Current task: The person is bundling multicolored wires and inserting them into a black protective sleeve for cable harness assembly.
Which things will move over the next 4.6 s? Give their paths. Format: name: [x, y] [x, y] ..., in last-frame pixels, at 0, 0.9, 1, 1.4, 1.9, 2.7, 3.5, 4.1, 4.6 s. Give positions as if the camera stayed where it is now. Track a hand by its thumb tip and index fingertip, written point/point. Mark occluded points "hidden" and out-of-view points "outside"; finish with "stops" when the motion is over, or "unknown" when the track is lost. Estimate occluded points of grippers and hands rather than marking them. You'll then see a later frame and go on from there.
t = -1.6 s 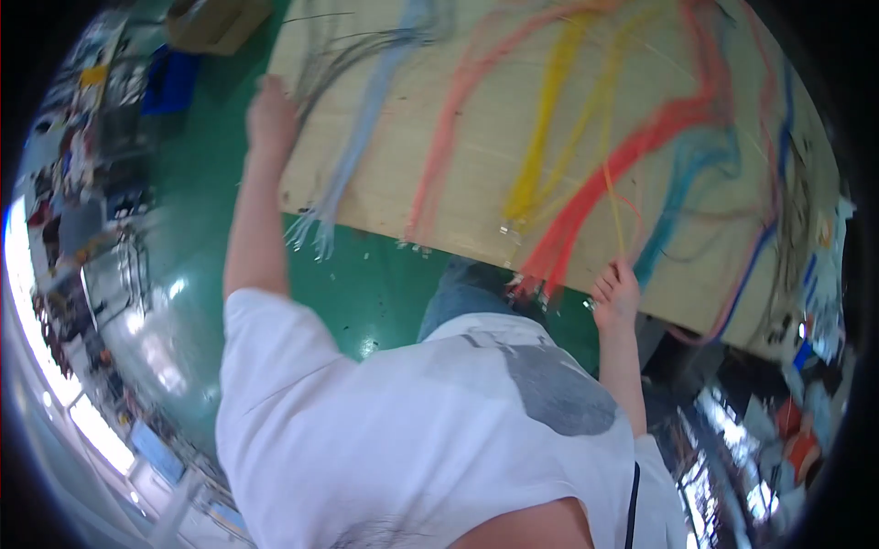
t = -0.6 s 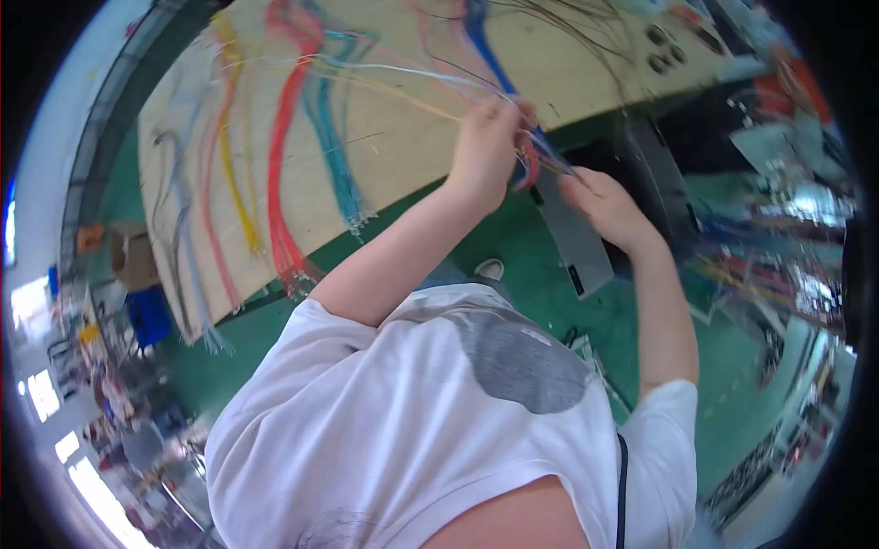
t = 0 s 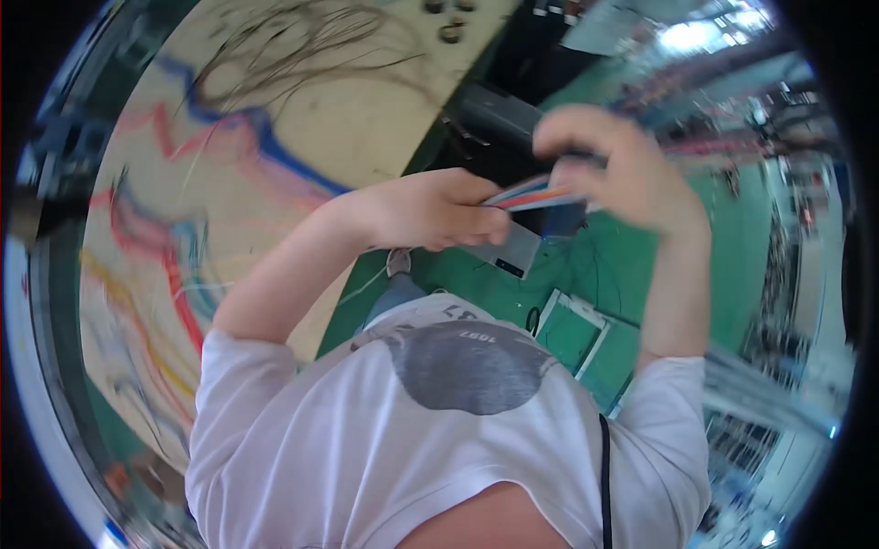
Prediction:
multicolored wire bundle: [522, 196] [463, 187] [462, 161] [484, 176] [503, 222] [476, 142] [464, 187] [523, 182] [528, 180]
black protective sleeve: hidden hidden hidden hidden hidden hidden hidden [564, 130] [505, 97]
left hand: [509, 234]/[493, 249] [468, 193]/[465, 199] [476, 176]/[473, 188] [493, 181]/[488, 197] [516, 229]/[514, 247] [495, 141]/[501, 153] [482, 191]/[484, 205] [540, 189]/[534, 205] [557, 197]/[539, 217]
right hand: [578, 183]/[565, 158] [501, 193]/[488, 185] [527, 266]/[526, 261] [646, 414]/[645, 414] [548, 303]/[552, 303] [536, 325]/[540, 335] [505, 228]/[506, 225] [550, 157]/[537, 159] [547, 159]/[543, 162]

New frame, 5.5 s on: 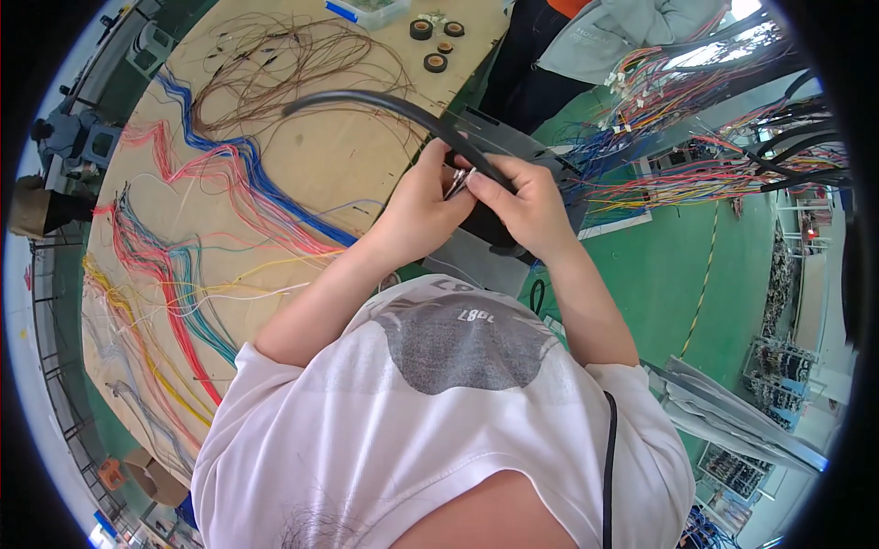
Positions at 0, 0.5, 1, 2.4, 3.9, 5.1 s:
multicolored wire bundle: [457, 183] [464, 171] [487, 183] [487, 137] [497, 120] [481, 119]
black protective sleeve: [433, 124] [440, 113] [508, 97] [541, 233] [599, 151] [749, 148]
left hand: [478, 188]/[471, 142] [476, 185]/[469, 140] [491, 183]/[494, 188] [484, 150]/[486, 171] [484, 143]/[486, 164] [474, 132]/[481, 139]
right hand: [476, 179]/[469, 164] [470, 178]/[464, 160] [505, 170]/[498, 170] [586, 124]/[554, 119] [705, 102]/[678, 65] [600, 92]/[582, 82]

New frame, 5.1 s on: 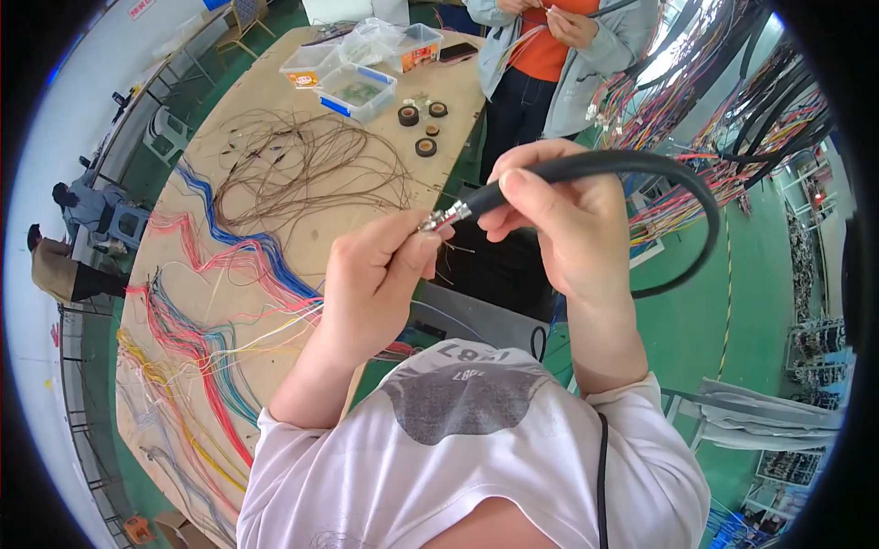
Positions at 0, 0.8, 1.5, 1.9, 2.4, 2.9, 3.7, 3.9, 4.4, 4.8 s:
multicolored wire bundle: [437, 221] [443, 233] [466, 244] [464, 247] [470, 252] [348, 322] [341, 315] [330, 310] [317, 349] [414, 248]
black protective sleeve: [673, 170] [638, 216] [607, 226] [634, 249] [638, 253] [634, 221] [611, 223] [593, 204] [593, 242] [548, 201]
left hand: [432, 233]/[442, 236] [441, 248]/[441, 239] [461, 263]/[469, 270] [458, 263]/[466, 236] [459, 271]/[470, 249] [462, 276]/[472, 240] [465, 268]/[466, 216] [458, 257]/[460, 205] [451, 243]/[456, 237] [402, 247]/[410, 240]
right hand: [518, 177]/[506, 170] [515, 202]/[503, 198] [532, 222]/[517, 207] [531, 228]/[518, 215] [529, 234]/[522, 224] [508, 222]/[501, 219] [507, 220]/[497, 220] [494, 221]/[485, 217] [483, 224]/[475, 216] [463, 208]/[445, 200]

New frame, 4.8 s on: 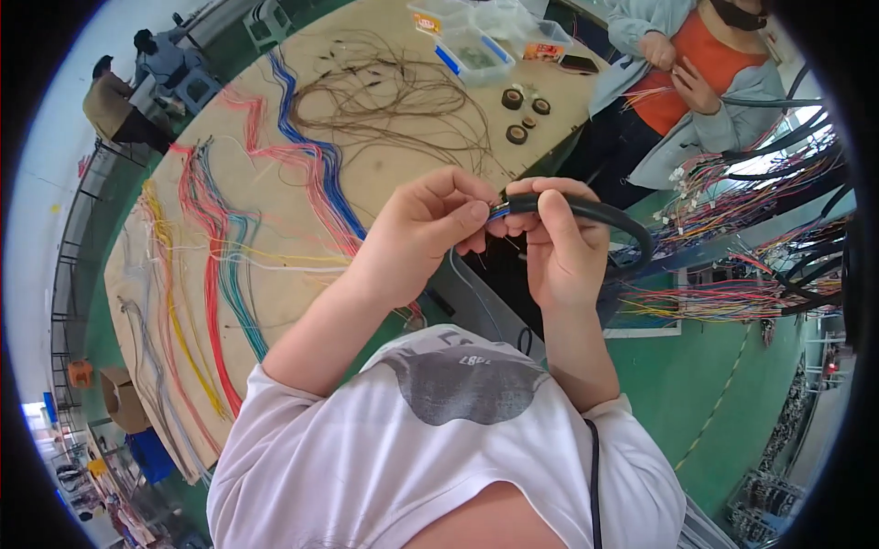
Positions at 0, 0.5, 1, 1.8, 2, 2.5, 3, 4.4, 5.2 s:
multicolored wire bundle: [494, 211] [502, 223] [517, 227] [501, 266] [581, 264] [593, 253] [471, 294] [414, 268] [671, 354]
black protective sleeve: [632, 228] [644, 238] [651, 241] [677, 207] [724, 237] [726, 256] [679, 218] [711, 279] [764, 251]
left hand: [485, 206]/[493, 203] [497, 217]/[494, 222] [509, 227]/[498, 230] [557, 212]/[554, 256] [535, 285]/[513, 308] [556, 268]/[537, 291] [562, 267]/[541, 271] [573, 258]/[567, 260] [614, 372]/[580, 398]
right hand: [555, 197]/[542, 183] [579, 209]/[566, 191] [575, 217]/[564, 199] [607, 217]/[577, 224] [717, 230]/[694, 229] [692, 232]/[674, 235] [617, 231]/[600, 233] [658, 244]/[633, 238] [802, 300]/[788, 320]

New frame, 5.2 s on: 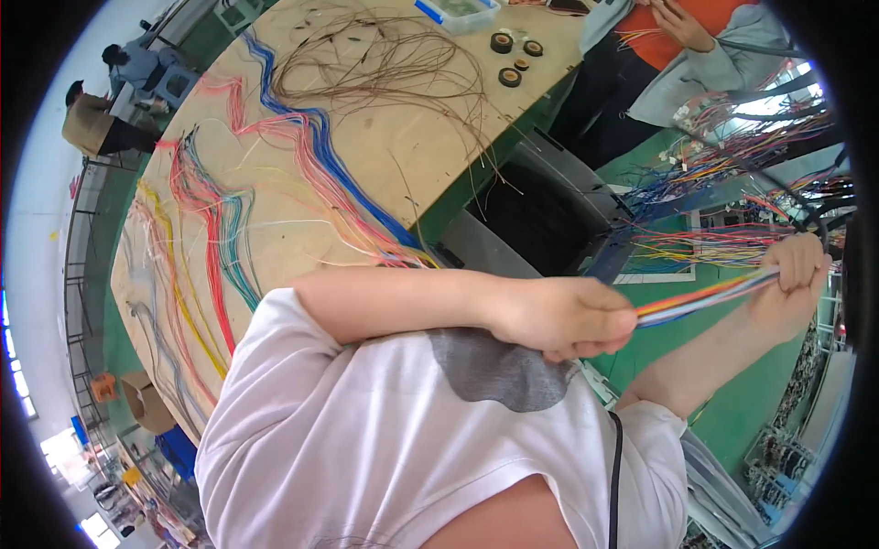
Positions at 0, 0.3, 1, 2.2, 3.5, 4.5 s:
multicolored wire bundle: [694, 299] [635, 257] [684, 280] [689, 328] [754, 389] hidden
black protective sleeve: [783, 192] [738, 267] [694, 208] [749, 194] [705, 135] hidden
left hand: [632, 320]/[596, 349] [640, 265]/[614, 296] [666, 303]/[646, 332] [673, 367]/[645, 386] [682, 214]/[668, 220] unknown
right hand: [825, 250]/[812, 270] [725, 209]/[703, 229] [749, 200]/[742, 205] [779, 232]/[768, 252] unknown

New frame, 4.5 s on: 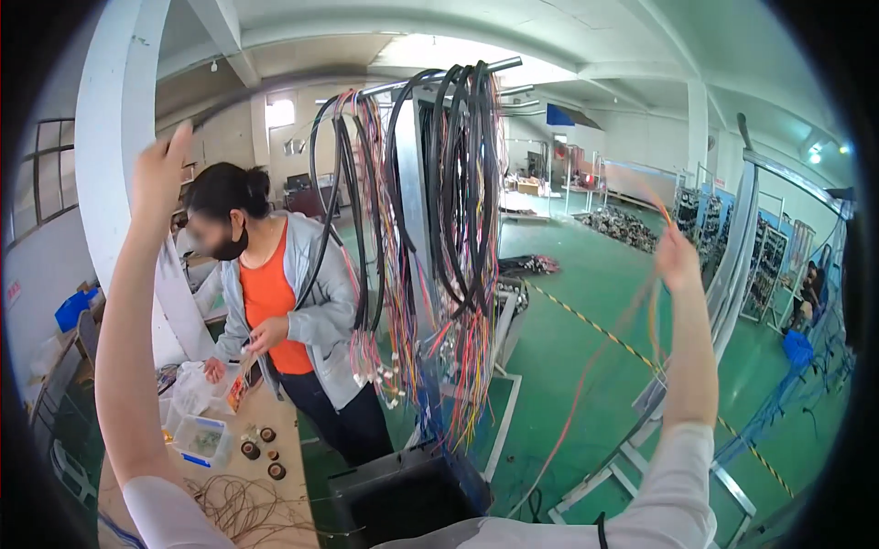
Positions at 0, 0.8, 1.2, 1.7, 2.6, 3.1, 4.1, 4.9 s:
multicolored wire bundle: [659, 226] [500, 198] [395, 364] [381, 360] [379, 357] [387, 377] [480, 233] [459, 257]
black protective sleeve: [268, 85] [385, 163] [397, 213] [360, 275] [342, 259] [394, 232] [423, 114] [416, 248]
left hand: [187, 130]/[179, 162] [347, 334]/[342, 344] [381, 314]/[376, 328] [344, 329]/[342, 335] [338, 327]/[336, 321] [405, 369]/[404, 373] [424, 150]/[414, 155] [426, 217]/[398, 207]
right hand: [676, 225]/[671, 230] [489, 216]/[487, 219] [483, 273]/[490, 255] [682, 364]/[689, 354] outside [587, 490]/[587, 494] [454, 148]/[447, 148] [435, 177]/[434, 180]

